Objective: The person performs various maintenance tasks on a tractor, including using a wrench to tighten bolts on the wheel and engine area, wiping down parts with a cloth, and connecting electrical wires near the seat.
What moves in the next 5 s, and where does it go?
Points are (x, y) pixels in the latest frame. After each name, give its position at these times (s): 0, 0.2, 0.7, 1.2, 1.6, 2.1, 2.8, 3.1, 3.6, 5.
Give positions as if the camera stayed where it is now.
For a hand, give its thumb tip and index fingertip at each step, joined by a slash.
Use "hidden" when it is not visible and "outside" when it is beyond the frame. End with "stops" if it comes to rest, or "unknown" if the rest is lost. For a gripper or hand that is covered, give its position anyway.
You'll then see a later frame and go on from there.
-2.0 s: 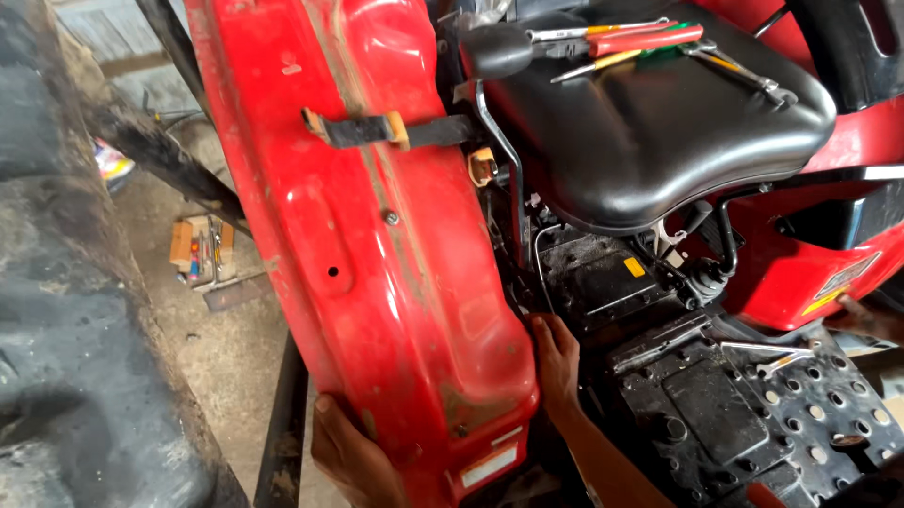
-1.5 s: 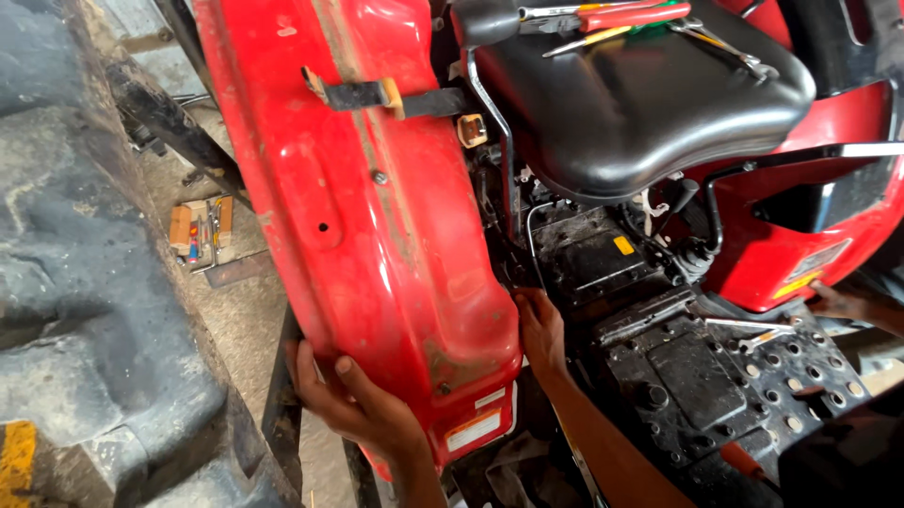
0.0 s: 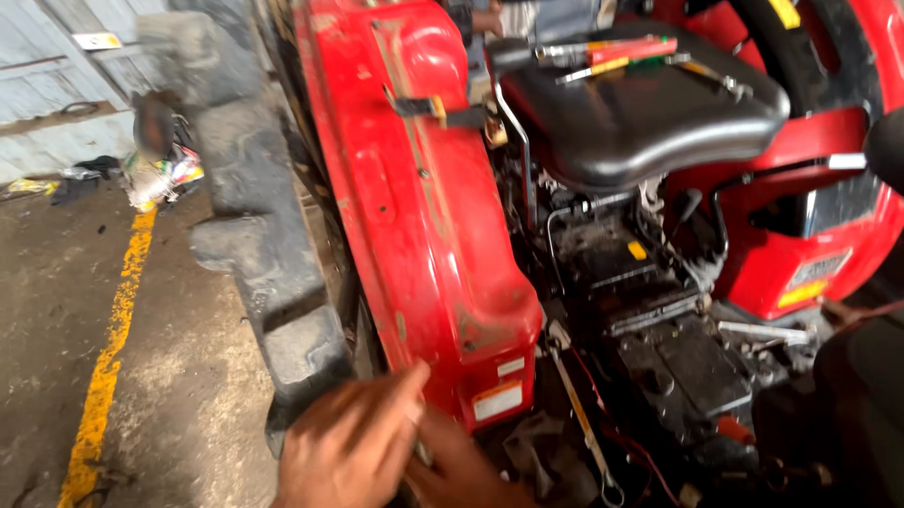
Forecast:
grey cloth rag: (544, 454) (544, 454) (544, 454) (559, 418) (625, 409) (547, 451) (520, 447) (538, 464) (538, 489) (527, 446)
long combination wrench with yellow band: (582, 419) (582, 419) (582, 419) (582, 419) (582, 419) (582, 419) (606, 379) (610, 379) (646, 470) (646, 470)
left hand: (418, 408)/(417, 371) (418, 390)/(417, 356) (429, 378)/(429, 351) (487, 414)/(492, 384) (527, 435)/(536, 404) (557, 456)/(596, 420) (514, 451)/(549, 410) (526, 464)/(559, 431) (537, 484)/(550, 492) (530, 486)/(539, 425)
right hand: (407, 436)/(396, 395) (395, 443)/(391, 412) (462, 356)/(455, 350) (571, 432)/(577, 413) (646, 393)/(643, 380) (612, 398)/(615, 388) (610, 412)/(637, 402) (611, 409)/(634, 401) (592, 408)/(582, 397) (532, 437)/(534, 404)

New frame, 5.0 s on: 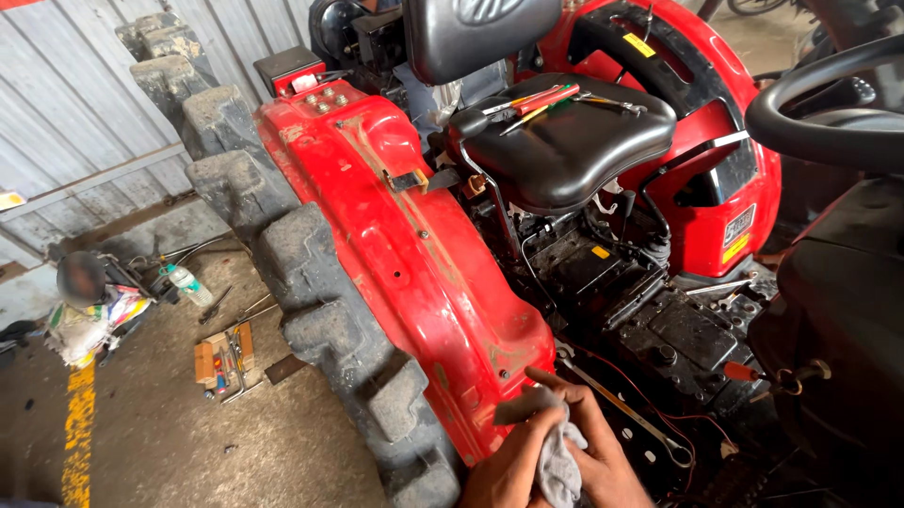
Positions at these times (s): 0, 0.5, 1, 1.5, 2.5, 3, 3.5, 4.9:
grey cloth rag: (554, 452) (518, 470) (544, 456) (569, 487) (536, 432) (548, 428) (557, 426) (540, 484)
long combination wrench with yellow band: (621, 405) (621, 405) (621, 405) (621, 405) (619, 320) (607, 321) (612, 337) (585, 381)
left hand: (558, 476)/(553, 418) (509, 459)/(511, 449) (537, 503)/(553, 432) outside/(548, 480) (534, 441)/(541, 408) (552, 438)/(547, 405) (562, 418)/(537, 407) (544, 480)/(520, 464)
right hand: (550, 431)/(545, 403) (544, 413)/(538, 375) (530, 459)/(509, 400) (592, 420)/(581, 381) (615, 329)/(605, 331) (584, 349)/(576, 346) (586, 374)/(581, 369) (581, 411)/(577, 410)

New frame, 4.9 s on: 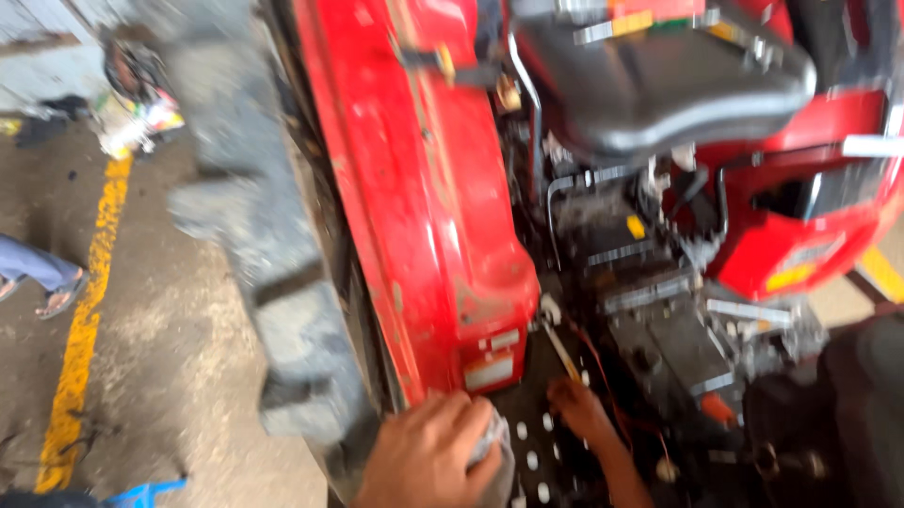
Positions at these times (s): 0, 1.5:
grey cloth rag: (490, 444) (362, 453)
long combination wrench with yellow band: (569, 364) (472, 397)
left hand: (496, 442)/(478, 420) (389, 409)/(402, 380)
right hand: (555, 388)/(550, 386) (574, 408)/(557, 390)

